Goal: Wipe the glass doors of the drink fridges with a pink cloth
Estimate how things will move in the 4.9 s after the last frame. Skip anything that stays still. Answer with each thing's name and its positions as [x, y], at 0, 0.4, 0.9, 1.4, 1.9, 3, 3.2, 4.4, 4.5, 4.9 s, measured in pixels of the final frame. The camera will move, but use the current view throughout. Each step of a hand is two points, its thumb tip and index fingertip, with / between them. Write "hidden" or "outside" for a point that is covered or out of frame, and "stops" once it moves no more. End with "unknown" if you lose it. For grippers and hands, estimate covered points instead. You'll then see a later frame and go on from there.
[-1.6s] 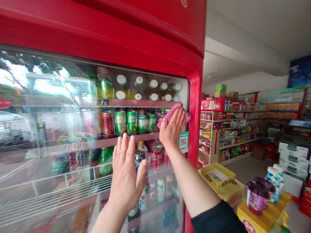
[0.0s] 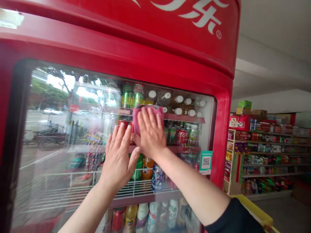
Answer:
pink cloth: [148, 120] [184, 120] [106, 112] [131, 114] [56, 106] [20, 157] [88, 161] [137, 174] [140, 174] [83, 171]
left hand: [139, 148]/[130, 126] [105, 151]/[94, 127] [51, 155]/[28, 129] [8, 164]/outside outside outside outside [79, 209]/[75, 180] [76, 212]/[72, 183] [71, 206]/[65, 176]
right hand: [137, 131]/[142, 112] [171, 128]/[179, 112] [88, 126]/[97, 103] [122, 121]/[129, 102] [39, 117]/[44, 92] outside [70, 171]/[77, 150] [118, 185]/[126, 166] [123, 182]/[135, 164] [67, 195]/[63, 176]

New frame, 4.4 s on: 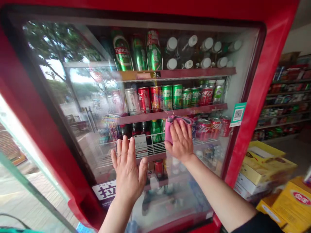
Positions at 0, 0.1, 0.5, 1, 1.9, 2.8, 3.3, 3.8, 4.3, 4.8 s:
pink cloth: [178, 129] [181, 128] [129, 135] [195, 106] [123, 123] [221, 77] [249, 73] [201, 70] [234, 70] [217, 62]
left hand: [143, 157]/[132, 139] [141, 159]/[130, 141] [138, 156]/[124, 136] [177, 143]/[169, 122] [121, 148]/[104, 127] [229, 107]/[228, 81] [245, 91]/[239, 70] [212, 103]/[207, 69] [253, 94]/[244, 63] [225, 88]/[223, 61]
right hand: [163, 141]/[167, 124] [166, 138]/[175, 121] [127, 152]/[117, 140] [185, 121]/[185, 102] [118, 138]/[109, 118] [207, 97]/[208, 77] [232, 84]/[247, 62] [187, 85]/[194, 58] [224, 88]/[233, 67] [218, 86]/[218, 67]

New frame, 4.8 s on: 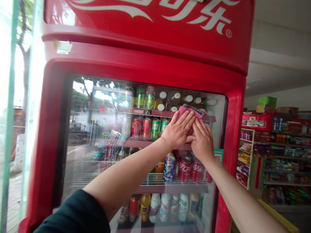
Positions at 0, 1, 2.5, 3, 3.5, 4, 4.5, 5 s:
pink cloth: [191, 116] [151, 111] [71, 122] [81, 146] [113, 148] [121, 143] [168, 142] [179, 144]
left hand: [196, 137]/[195, 117] [160, 124]/[159, 104] [92, 135]/[84, 116] [94, 160]/[89, 142] [127, 165]/[124, 145] [131, 160]/[132, 144] [178, 159]/[182, 142] [184, 160]/[191, 145]
right hand: [193, 134]/[192, 120] [165, 133]/[168, 118] [100, 174]/[110, 151] [89, 225]/[99, 196] outside/[123, 206] [158, 204]/[166, 181] [187, 204]/[193, 183] [199, 206]/[204, 185]

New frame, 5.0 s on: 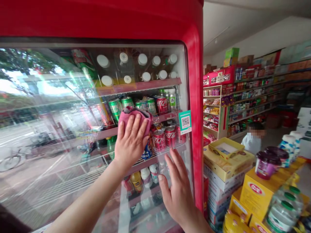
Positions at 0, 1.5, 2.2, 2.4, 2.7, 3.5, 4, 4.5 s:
pink cloth: [135, 123] [154, 98] [176, 93] [146, 94] [179, 89] [125, 92] [164, 71] [102, 81]
left hand: [147, 138]/[147, 120] [171, 113]/[165, 93] [146, 99]/[148, 72] [124, 107]/[120, 81] [130, 117]/[118, 92] [121, 117]/[104, 94] [71, 135]/[40, 111] [47, 145]/[12, 122]
right hand: [163, 175]/[166, 155] [172, 163]/[173, 146] [160, 95]/[167, 80] [133, 105]/[133, 84] [164, 95]/[169, 78] [116, 105]/[107, 88] [154, 74]/[165, 60] [103, 99]/[93, 78]

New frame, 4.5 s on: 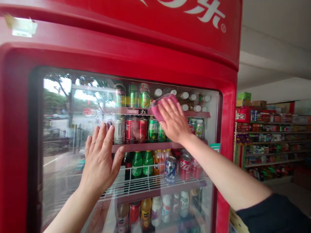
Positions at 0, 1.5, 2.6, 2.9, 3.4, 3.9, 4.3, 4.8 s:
pink cloth: [165, 107] [53, 105] [76, 151] [150, 133] [110, 125] [115, 156] [92, 165] [110, 166]
left hand: [122, 148]/[113, 126] [22, 181]/outside [23, 201]/outside unknown
right hand: [161, 120]/[159, 104] [35, 116]/[30, 94] [60, 167]/[56, 148] [138, 142]/[145, 124] [95, 137]/[98, 116] [103, 170]/[103, 151] [72, 176]/[82, 154] [97, 183]/[91, 167]

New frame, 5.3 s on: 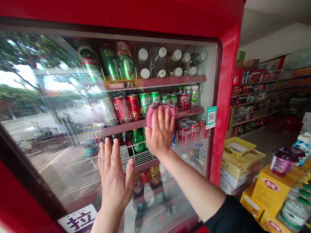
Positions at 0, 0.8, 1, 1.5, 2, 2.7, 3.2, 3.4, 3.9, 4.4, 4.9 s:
pink cloth: [161, 116] [175, 111] [192, 91] [199, 88] [191, 82] [214, 65] [199, 67] [183, 61] [181, 60] [118, 70] [35, 121]
left hand: [132, 159]/[116, 140] [160, 144]/[149, 125] [169, 140]/[159, 122] unknown
right hand: [148, 127]/[153, 110] [166, 123]/[165, 107] [183, 103]/[185, 86] [190, 98]/[195, 80] [182, 94]/[186, 74] [199, 75]/[206, 58] [186, 79]/[190, 58] [167, 73]/[178, 50] [162, 67]/[173, 47] [117, 95]/[102, 68] [35, 149]/outside

